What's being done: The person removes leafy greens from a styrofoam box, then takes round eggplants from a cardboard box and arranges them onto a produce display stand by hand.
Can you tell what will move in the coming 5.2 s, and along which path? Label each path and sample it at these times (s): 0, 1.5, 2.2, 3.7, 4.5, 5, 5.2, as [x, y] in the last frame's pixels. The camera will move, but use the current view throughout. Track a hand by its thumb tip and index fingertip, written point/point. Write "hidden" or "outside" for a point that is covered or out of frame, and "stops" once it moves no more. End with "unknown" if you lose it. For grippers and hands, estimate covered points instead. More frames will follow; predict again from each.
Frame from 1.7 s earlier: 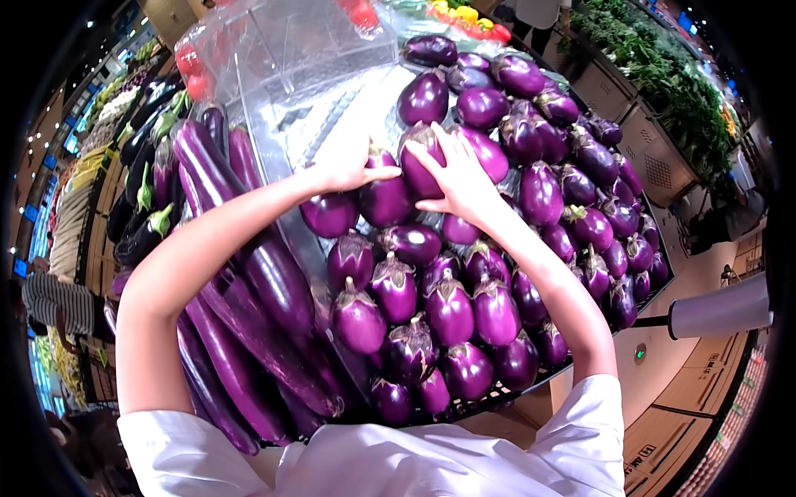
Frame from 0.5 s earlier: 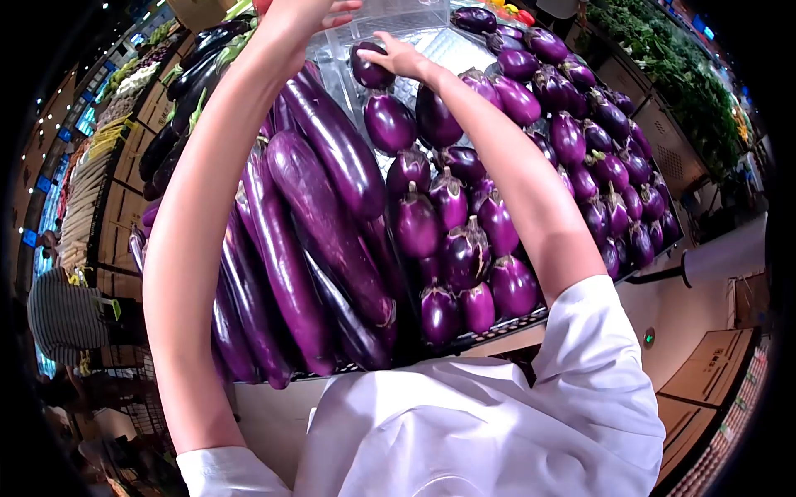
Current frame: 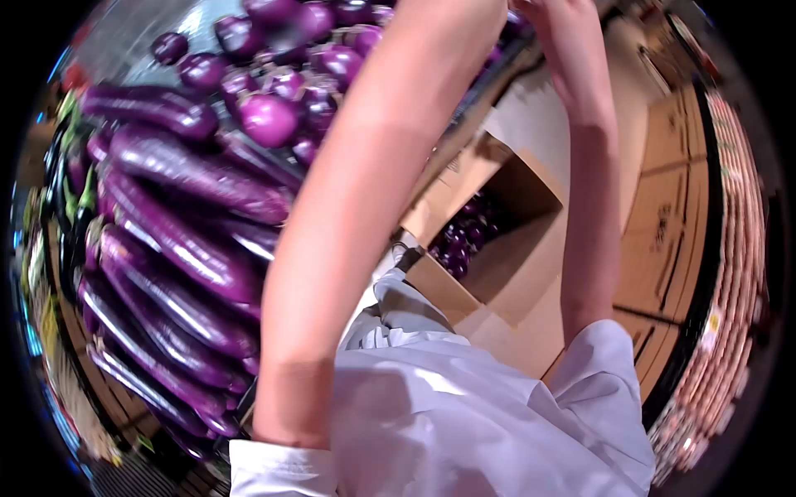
oval purple eggplant: hidden hidden hidden [524, 240] [422, 52] outside [195, 16]
plump deep purple eggplant: hidden [454, 261] [489, 242] [499, 298] [381, 341] [212, 103] [209, 83]
bright purple round eggplant: hidden [437, 245] [477, 225] [488, 252] [325, 249] [178, 83] [178, 74]

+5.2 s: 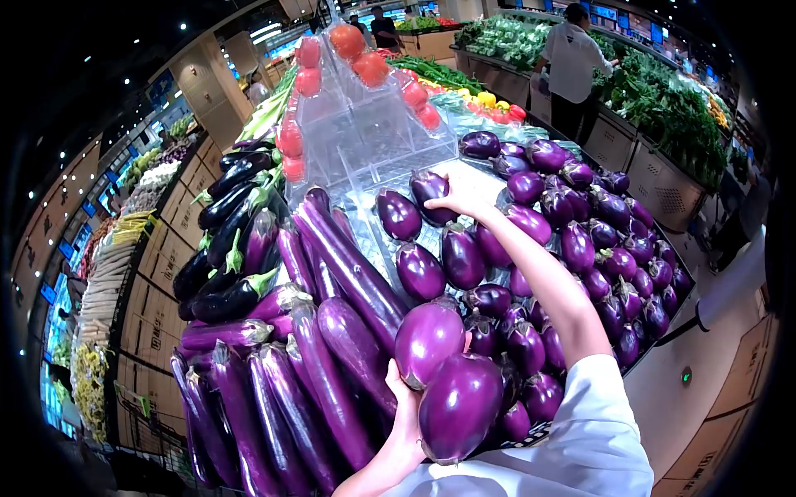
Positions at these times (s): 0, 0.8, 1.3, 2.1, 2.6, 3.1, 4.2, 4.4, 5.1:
plump deep purple eggplant: [460, 405] [480, 354] [470, 182] [479, 181] [479, 187] [479, 185] [472, 186] stops
bright purple round eggplant: [429, 342] [436, 316] [407, 227] [484, 151] stops
left hand: [379, 351]/[450, 334] [394, 335]/[456, 311] [385, 227]/[388, 211] [492, 140]/[464, 140] [486, 174]/[465, 170] [483, 179]/[465, 166] [573, 151]/[560, 141] [717, 321]/[717, 314] [511, 469]/[509, 465]
right hand: [427, 205]/[445, 180] [506, 358]/[472, 352] [461, 173]/[478, 163] [502, 166]/[510, 157] [486, 151]/[499, 142] [480, 153]/[491, 145] [592, 197]/[593, 178] [701, 383]/[699, 366] [530, 495]/[528, 493]

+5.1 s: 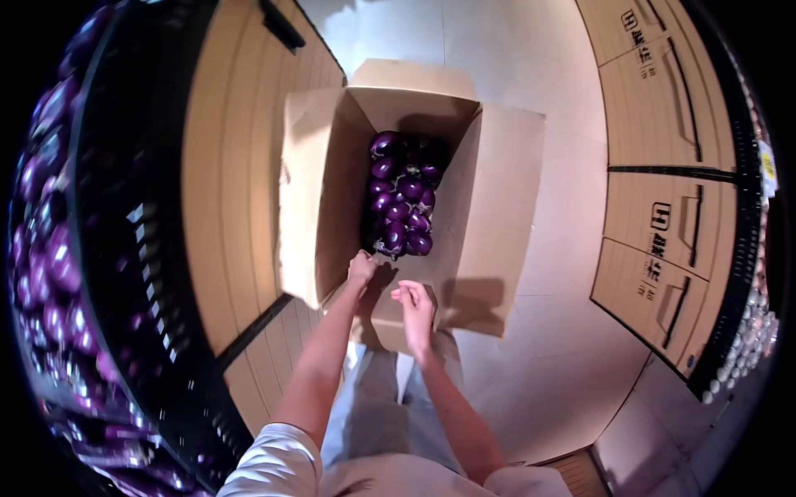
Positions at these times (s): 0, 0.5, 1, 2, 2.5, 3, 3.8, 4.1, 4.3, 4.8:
large purple round eggplant: hidden [373, 235] [385, 232] [355, 226] [330, 256] [349, 289] outside outside outside [148, 481]
dark oval eggplant: hidden hidden hidden [386, 216] [373, 236] [383, 264] outside outside outside [143, 457]
dark oval eggplant: hidden hidden hidden hidden hidden [419, 163] outside hidden hidden [41, 372]
left hand: [376, 259]/[372, 258] [379, 236]/[371, 239] [386, 224]/[374, 226] [323, 214]/[357, 210] [323, 245]/[346, 243] [336, 269]/[351, 266] outside outside outside [140, 477]/[134, 458]
right hand: [407, 284]/[403, 283] [386, 233]/[407, 226] [395, 214]/[397, 223] [399, 204]/[392, 204] [415, 149]/[434, 149] [403, 156]/[432, 155] outside/[285, 469] unknown

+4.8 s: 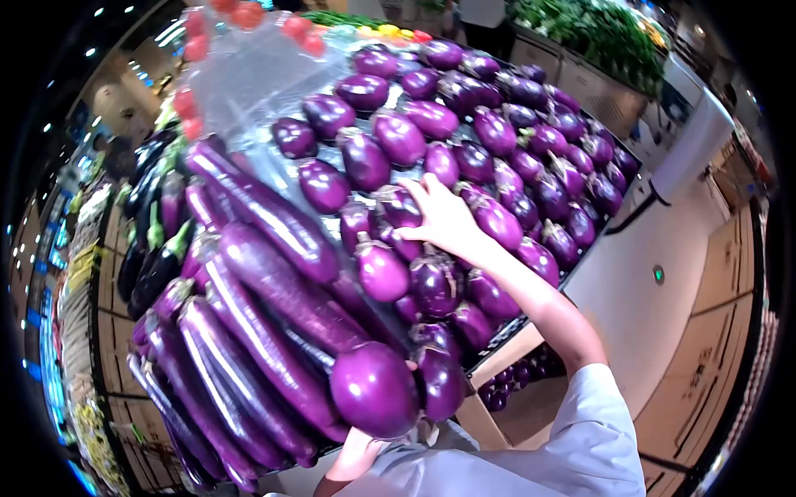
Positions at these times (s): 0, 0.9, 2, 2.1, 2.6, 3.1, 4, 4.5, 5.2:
large purple round eggplant: [373, 389] [355, 383] [315, 267] [319, 262] [379, 189] [470, 106] [460, 155] [497, 184] hidden
dark oval eggplant: [439, 380] [428, 368] [394, 224] [394, 224] [394, 224] [394, 224] [394, 224] [394, 224] hidden
dark oval eggplant: [400, 206] [474, 161] [461, 142] [448, 156] [423, 189] [423, 189] [423, 189] [423, 189] hidden
left hand: [370, 379]/[389, 364] [364, 355]/[382, 332] [267, 282]/[342, 227] [275, 284]/[333, 236] [364, 199]/[363, 190] [427, 137]/[452, 169] [462, 190]/[427, 154] [538, 361]/[545, 356] [503, 390]/[502, 391]
right hand: [400, 235]/[406, 181] [470, 189]/[486, 140] [460, 160]/[457, 110] [449, 174]/[443, 123] [442, 151]/[428, 128] [472, 134]/[465, 92] [448, 177]/[467, 133] [609, 309]/[615, 296] [514, 396]/[512, 397]

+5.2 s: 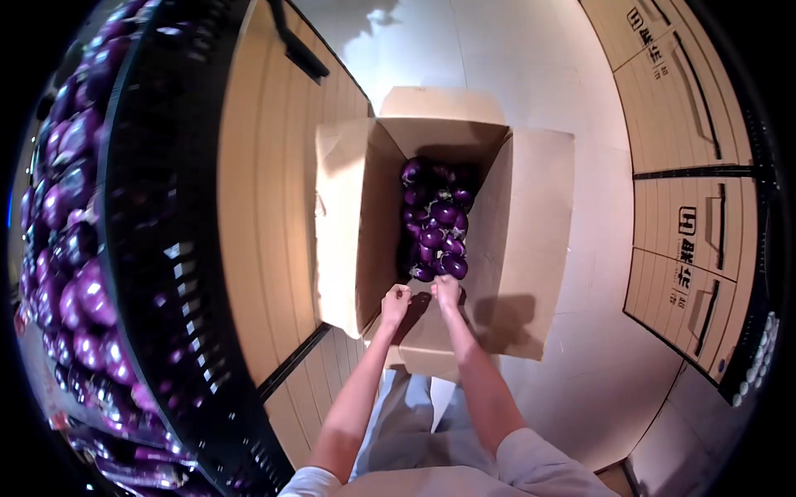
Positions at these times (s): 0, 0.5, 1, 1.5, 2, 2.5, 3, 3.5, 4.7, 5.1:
dark eggplant with green cap: hidden hidden [454, 221] [409, 260] [421, 276] [389, 310] [386, 350] [386, 348] outside [137, 465]
glossy dark round eggplant: hidden hidden hidden hidden hidden [411, 262] [419, 299] [418, 301] [156, 496] [102, 424]
small purple round eggplant: hidden hidden hidden hidden hidden hidden [452, 217] [446, 223] [67, 185] [94, 186]
left hand: [408, 290]/[409, 291] [417, 254]/[423, 255] [419, 234]/[419, 238] [401, 240]/[405, 246] [405, 255]/[416, 259] [356, 296]/[395, 268] [362, 316]/[393, 311] [330, 335]/[394, 313] outside/[141, 482] [112, 478]/[103, 432]
right hand: [435, 276]/[436, 279] [458, 192]/[457, 181] [441, 219]/[468, 223] [415, 177]/[415, 163] [420, 182]/[428, 166] [431, 230]/[416, 236] [430, 210]/[444, 190] [432, 231]/[451, 221] unknown

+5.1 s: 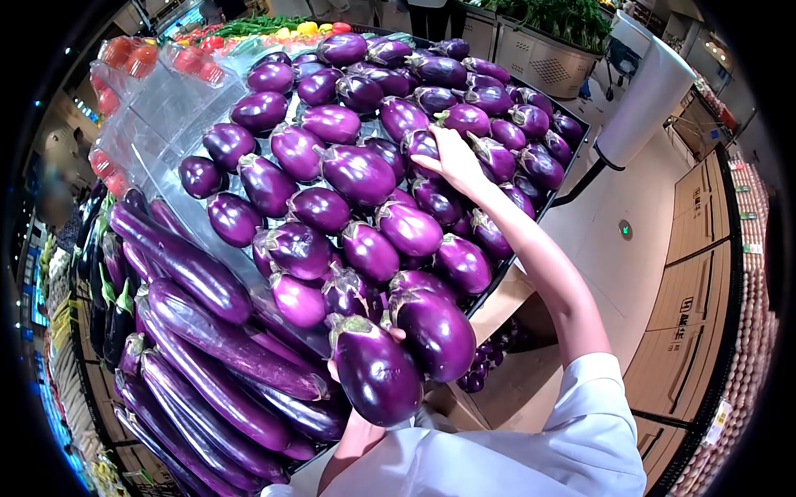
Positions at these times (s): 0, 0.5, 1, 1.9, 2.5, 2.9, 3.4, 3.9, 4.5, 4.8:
dark eggplant with green cap: [376, 370] [391, 320] [367, 292] [418, 71] [415, 80] [436, 89] hidden hidden hidden hidden
glossy dark round eggplant: [432, 333] [439, 265] [376, 129] [381, 129] [381, 129] [381, 129] [381, 129] hidden hidden hidden
small purple round eggplant: [423, 152] [408, 119] [408, 119] [408, 119] [408, 119] [408, 119] hidden hidden hidden hidden
left hand: [311, 362]/[383, 328] [322, 311]/[399, 274] [302, 291]/[371, 244] [385, 231]/[369, 205] [405, 253]/[404, 232] [461, 314]/[468, 301] [482, 376]/[479, 377] [483, 362]/[483, 364] [495, 361]/[488, 350] [499, 355]/[493, 343]
right hand: [415, 159]/[433, 126] [439, 277]/[427, 215] [372, 126]/[376, 105] [420, 101]/[419, 52] [406, 98]/[420, 64] [568, 192]/[566, 177] [504, 408]/[501, 406] [482, 361]/[489, 360] [477, 357]/[492, 361] [510, 362]/[502, 361]

